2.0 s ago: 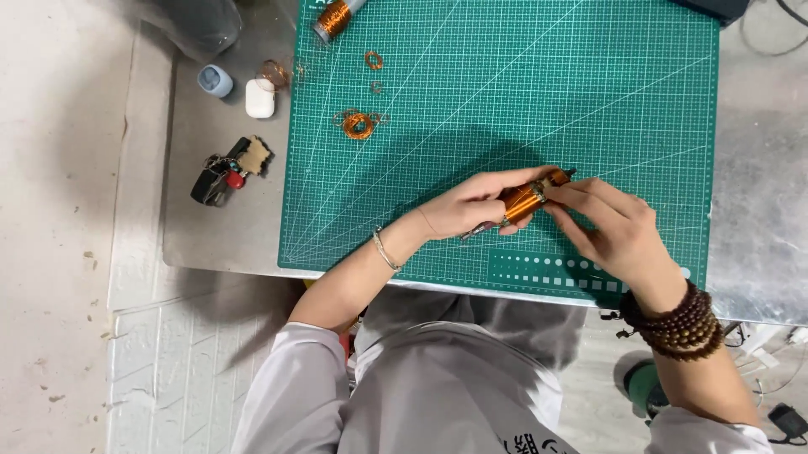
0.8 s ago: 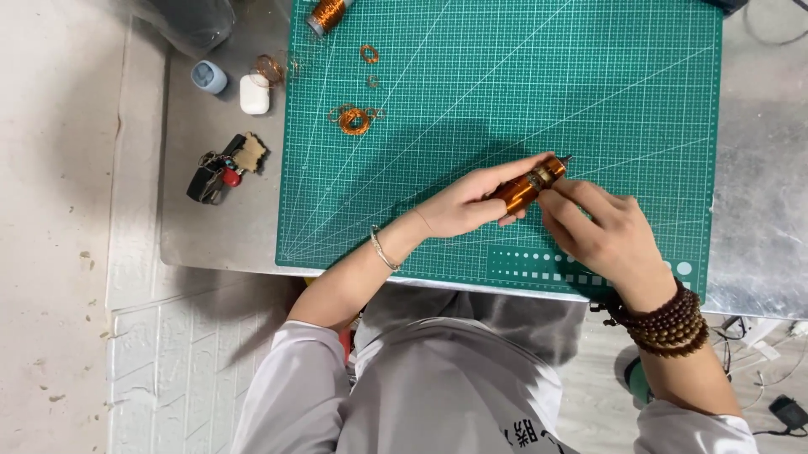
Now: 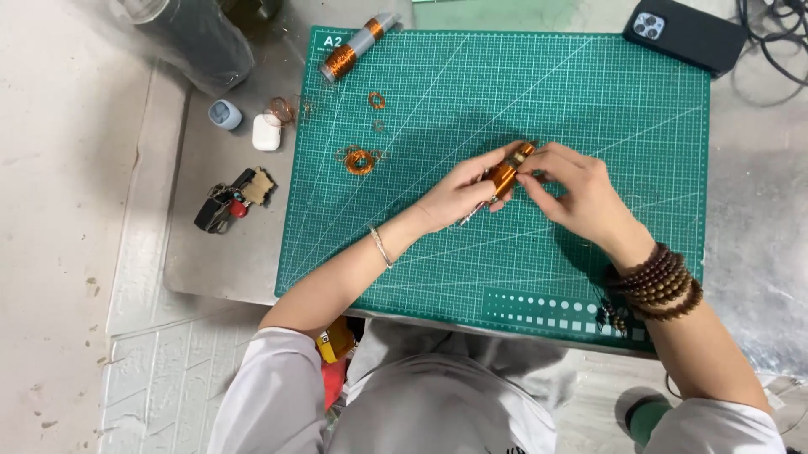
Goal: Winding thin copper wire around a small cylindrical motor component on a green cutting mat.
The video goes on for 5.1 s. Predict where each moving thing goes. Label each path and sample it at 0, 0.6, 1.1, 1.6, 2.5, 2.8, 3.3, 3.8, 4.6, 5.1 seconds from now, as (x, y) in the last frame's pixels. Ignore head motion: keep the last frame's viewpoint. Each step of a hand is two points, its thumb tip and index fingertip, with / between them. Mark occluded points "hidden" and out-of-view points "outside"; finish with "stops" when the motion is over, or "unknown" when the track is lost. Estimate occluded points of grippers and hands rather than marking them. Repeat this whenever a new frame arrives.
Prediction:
right hand: (523, 179)/(519, 173) (515, 179)/(507, 178) (515, 184)/(506, 183) (513, 186)/(508, 183) (517, 181)/(533, 166) (516, 182)/(529, 169) (518, 180)/(532, 168) (522, 175)/(529, 165) (511, 181)/(511, 177) (514, 183)/(515, 180)

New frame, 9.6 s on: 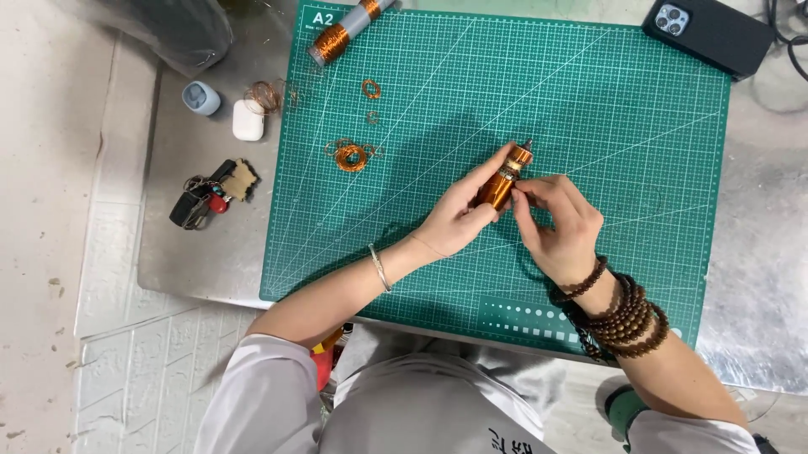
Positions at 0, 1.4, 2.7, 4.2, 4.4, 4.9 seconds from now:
left hand: (491, 210)/(513, 147) (487, 220)/(521, 163) stops

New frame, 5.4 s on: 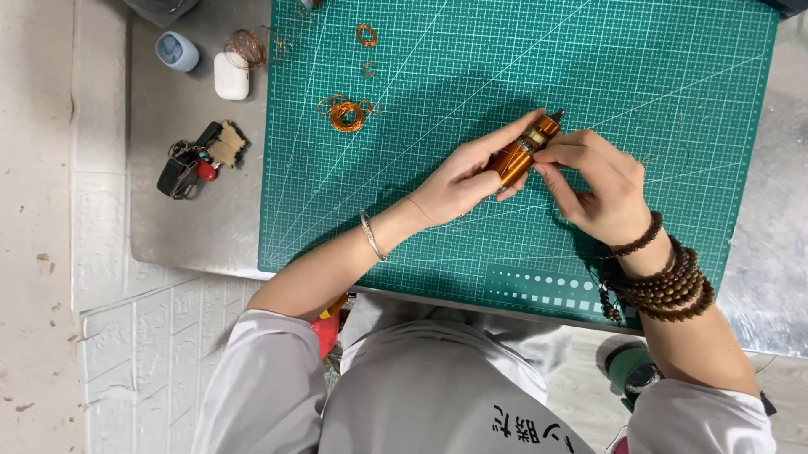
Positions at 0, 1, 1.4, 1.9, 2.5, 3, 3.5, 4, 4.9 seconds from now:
copper-wound cylindrical motor rotor: (515, 160) (514, 162) (514, 160) (512, 151) (543, 141) (542, 149) (544, 153) stops
left hand: (498, 185)/(537, 118) (498, 186)/(537, 118) (499, 186)/(539, 116) (516, 153)/(538, 106) (530, 155)/(528, 117) (528, 155)/(529, 143) (533, 161)/(529, 152) (527, 170)/(538, 145) (528, 183)/(536, 142)
right hand: (538, 161)/(536, 156) (537, 161)/(534, 161) (542, 158)/(538, 158) (519, 165)/(522, 139) (532, 162)/(545, 113) (528, 179)/(547, 117) (531, 182)/(546, 121) (545, 173)/(548, 122) (545, 176)/(541, 129)

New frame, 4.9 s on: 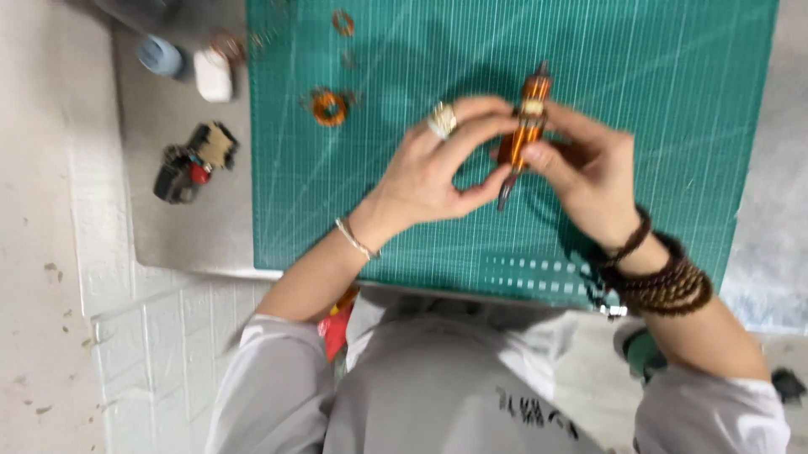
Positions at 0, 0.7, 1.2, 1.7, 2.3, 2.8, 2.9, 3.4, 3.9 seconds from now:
copper-wound cylindrical motor rotor: (526, 132) (514, 141) (509, 149) (505, 147) (516, 136) (509, 138) (509, 140) (502, 156) (510, 142)
left hand: (510, 166)/(513, 121) (498, 146)/(501, 141) (491, 146)/(487, 152) (486, 147)/(482, 153) (495, 143)/(489, 133) (491, 137)/(491, 139) (490, 141)/(485, 144) (484, 156)/(482, 164) (494, 149)/(497, 138)
right hand: (524, 156)/(519, 108) (501, 160)/(520, 104) (499, 164)/(513, 119) (500, 163)/(512, 119) (513, 160)/(521, 107) (498, 157)/(521, 108) (495, 161)/(516, 112) (496, 175)/(502, 127) (501, 163)/(514, 112)

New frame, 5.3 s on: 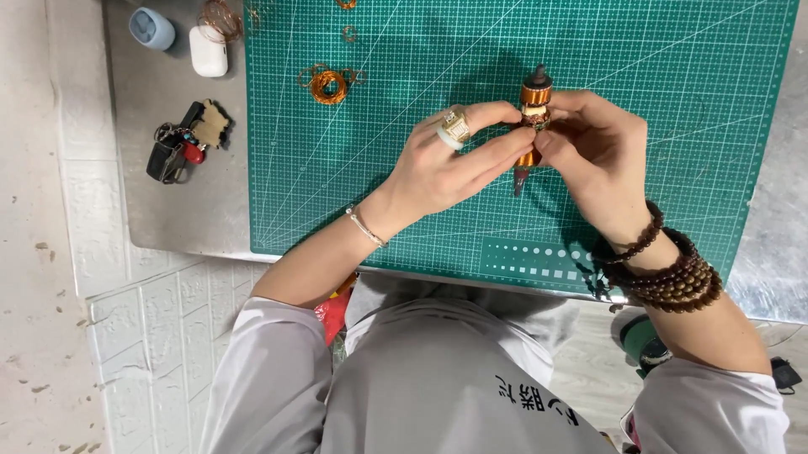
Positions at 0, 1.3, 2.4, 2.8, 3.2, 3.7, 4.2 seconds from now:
copper-wound cylindrical motor rotor: (532, 130) (521, 125) (512, 145) (522, 127) (522, 134) stops
left hand: (520, 144)/(539, 137) (498, 132)/(505, 136) (491, 134)/(497, 133) (503, 131)/(510, 121) (507, 134)/(515, 123) (510, 140)/(510, 130) (512, 156)/(535, 107)
right hand: (535, 129)/(525, 100) (514, 142)/(521, 100) (501, 153)/(507, 112) (525, 125)/(527, 94) (531, 128)/(528, 99) (530, 139)/(535, 101) (520, 158)/(529, 116)

